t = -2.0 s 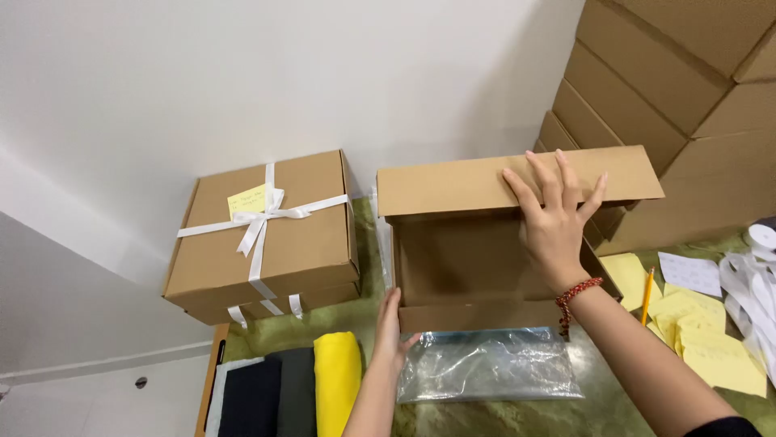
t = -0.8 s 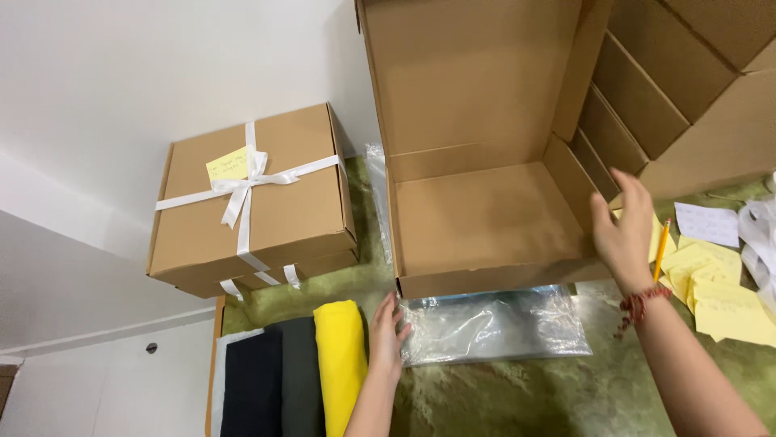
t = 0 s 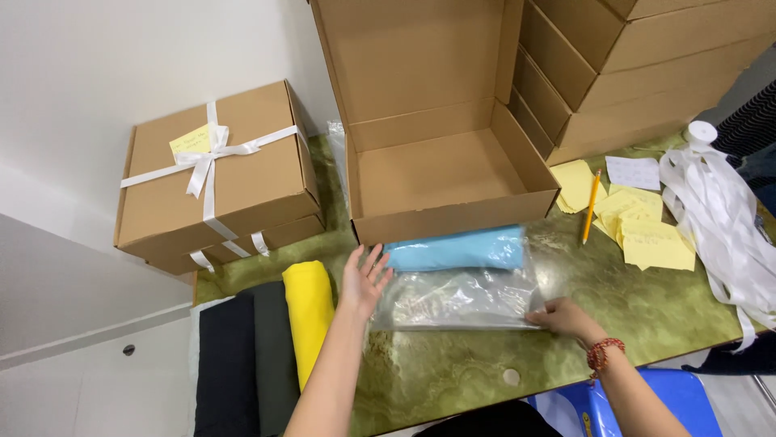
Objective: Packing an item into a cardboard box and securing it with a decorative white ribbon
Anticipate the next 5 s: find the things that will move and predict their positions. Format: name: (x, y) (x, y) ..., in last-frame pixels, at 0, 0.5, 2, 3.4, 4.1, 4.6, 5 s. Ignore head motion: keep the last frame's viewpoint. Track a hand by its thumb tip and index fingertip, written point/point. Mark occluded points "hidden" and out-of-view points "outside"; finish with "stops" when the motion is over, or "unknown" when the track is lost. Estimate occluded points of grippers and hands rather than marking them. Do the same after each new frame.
brown cardboard mailer box: (436, 152) (436, 152) (436, 152) (436, 152) (438, 141) (452, 162) (464, 191)
light blue rolled garment in clear plastic bag: (458, 277) (506, 328) (511, 336) (446, 205) (448, 217) stops
left hand: (363, 247)/(365, 247) (355, 248)/(369, 265) (442, 309)/(436, 316) (383, 193)/(377, 191) (369, 186)/(360, 173) (319, 204)/(315, 189) (322, 239)/(321, 222)
right hand: (531, 316)/(536, 317) (589, 355)/(602, 350) (585, 304)/(584, 304) (490, 159)/(492, 157) (505, 73)/(508, 56) (558, 86)/(577, 55) (621, 180)/(606, 110)

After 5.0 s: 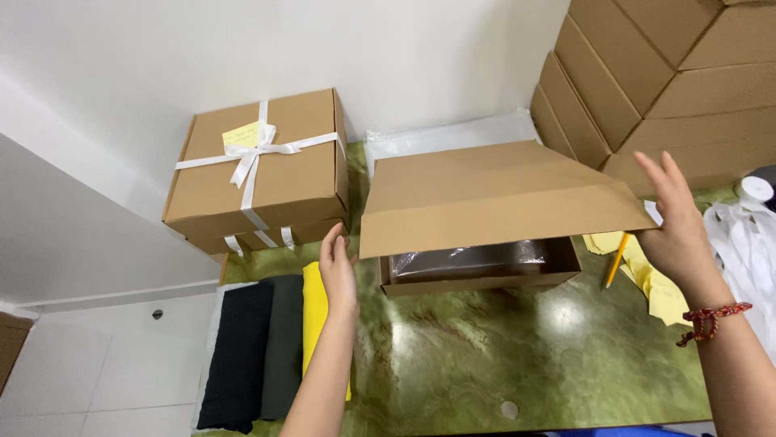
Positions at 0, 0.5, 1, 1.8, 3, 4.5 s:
brown cardboard mailer box: (483, 216) (475, 225) (477, 227) (491, 153) (481, 154) (511, 290)
left hand: (340, 241)/(341, 225) (387, 282)/(377, 266) (395, 279)/(381, 264) (353, 151)/(355, 150) (380, 175)/(365, 164) (459, 258)/(445, 242)
right hand: (646, 229)/(637, 157) (598, 302)/(572, 281) (580, 298)/(576, 267) (637, 120)/(628, 102) (585, 139)/(607, 118) (636, 341)/(631, 334)

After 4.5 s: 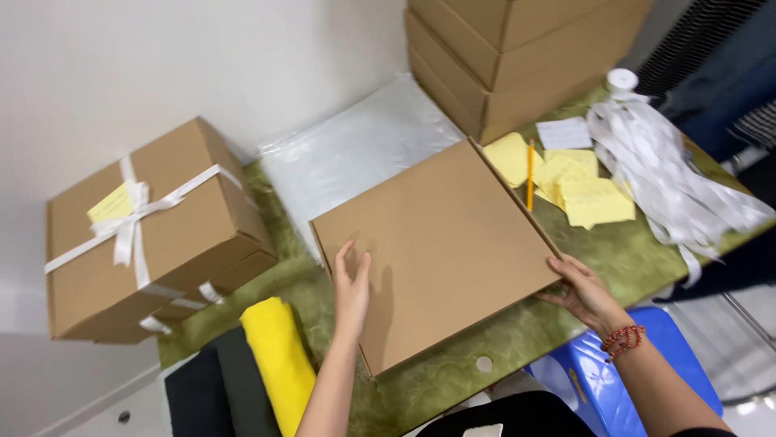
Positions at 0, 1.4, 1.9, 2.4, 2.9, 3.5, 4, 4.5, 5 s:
length of white ribbon: hidden (632, 168) (588, 149) (477, 182) (497, 202) (491, 250) outside outside outside
left hand: (367, 252)/(352, 240) (633, 193)/(629, 201) (566, 130)/(554, 116) (407, 141)/(391, 115) (512, 210)/(508, 220) (542, 276)/(543, 297) outside/(488, 429) outside outside
right hand: (548, 258)/(545, 252) (617, 217)/(614, 207) (625, 203)/(628, 190) (589, 195)/(594, 176) (541, 257)/(537, 250) (530, 228)/(516, 216) outside outside outside

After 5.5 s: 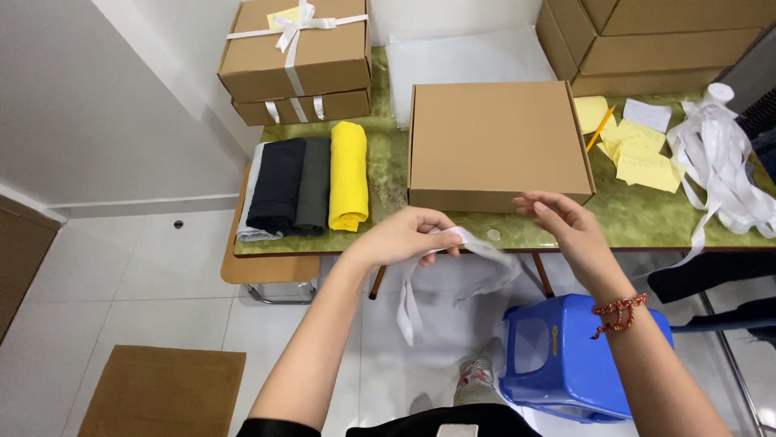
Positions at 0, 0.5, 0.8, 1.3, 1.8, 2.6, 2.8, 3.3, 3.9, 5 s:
length of white ribbon: (467, 240) (489, 242) (486, 227) (491, 227) (503, 213) (491, 210) (502, 194) (519, 137) (501, 131) (496, 123)
left hand: (459, 240)/(460, 240) (491, 243)/(491, 244) (449, 255)/(445, 260) (489, 225)/(479, 237) (471, 225)/(466, 236) (421, 211)/(414, 223) (419, 190)/(411, 200) (430, 133)/(422, 146) (419, 128)/(416, 139) (415, 116)/(413, 125)
right hand: (532, 206)/(522, 194) (496, 227)/(498, 244) (545, 191)/(537, 203) (546, 198)/(509, 224) (540, 189)/(547, 208) (562, 209)/(576, 227) (590, 194)/(601, 211) (614, 134)/(618, 147) (580, 124)/(582, 137) (579, 122)/(576, 131)

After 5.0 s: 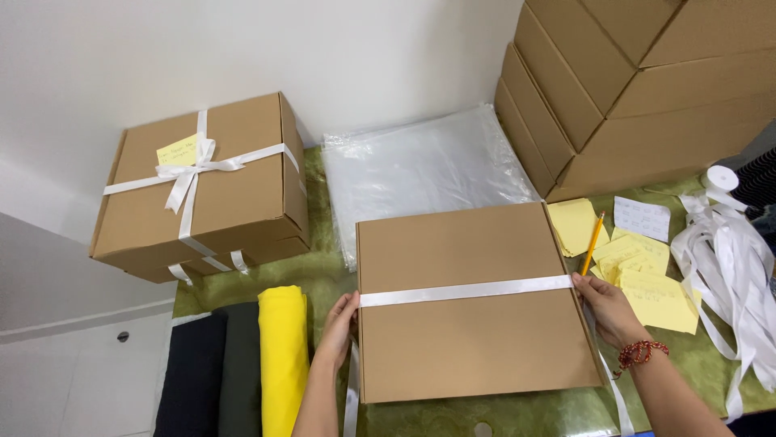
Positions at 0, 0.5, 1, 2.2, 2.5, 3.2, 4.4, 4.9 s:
brown cardboard mailer box: (470, 301) (472, 304) (474, 306) (454, 249) (458, 233) stops
length of white ribbon: (467, 290) (468, 296) (468, 297) (335, 379) (348, 361) (389, 300) (464, 293) (462, 302)
left hand: (359, 294)/(358, 306) (354, 298)/(362, 300) (355, 303)/(362, 314) (310, 301)/(317, 315) (318, 296)/(329, 298) (405, 299)/(401, 289) (468, 292)/(459, 286) (467, 306)/(466, 295)
right hand: (573, 275)/(569, 286) (571, 294)/(562, 300) (572, 293)/(567, 297) (572, 244)/(570, 243) (567, 247)/(554, 252) (518, 273)/(519, 280) (471, 300)/(466, 300) (471, 303)/(477, 299)

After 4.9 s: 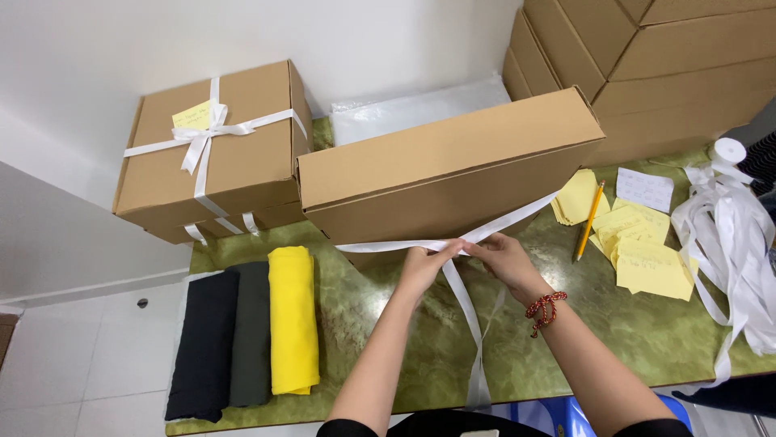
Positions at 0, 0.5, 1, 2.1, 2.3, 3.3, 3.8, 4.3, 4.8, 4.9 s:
length of white ribbon: (456, 246) (459, 252) (450, 248) (453, 237) (453, 241) (459, 235) (456, 227) (450, 224) (445, 217) (443, 216)
left hand: (460, 249)/(459, 240) (449, 266)/(450, 263) (421, 290)/(440, 295) (398, 113)/(402, 152) (449, 220)/(436, 208) (464, 187)/(454, 187) (435, 144)/(426, 154) (427, 134)/(421, 133) (427, 133)/(433, 119) (442, 140)/(433, 119)
right hand: (463, 247)/(471, 246) (464, 249)/(469, 250) (458, 243)/(465, 248) (460, 240)/(469, 254) (458, 240)/(471, 254) (458, 243)/(466, 255) (460, 253)/(455, 255) (445, 255)/(440, 258) (438, 243)/(436, 252) (438, 242)/(434, 244)

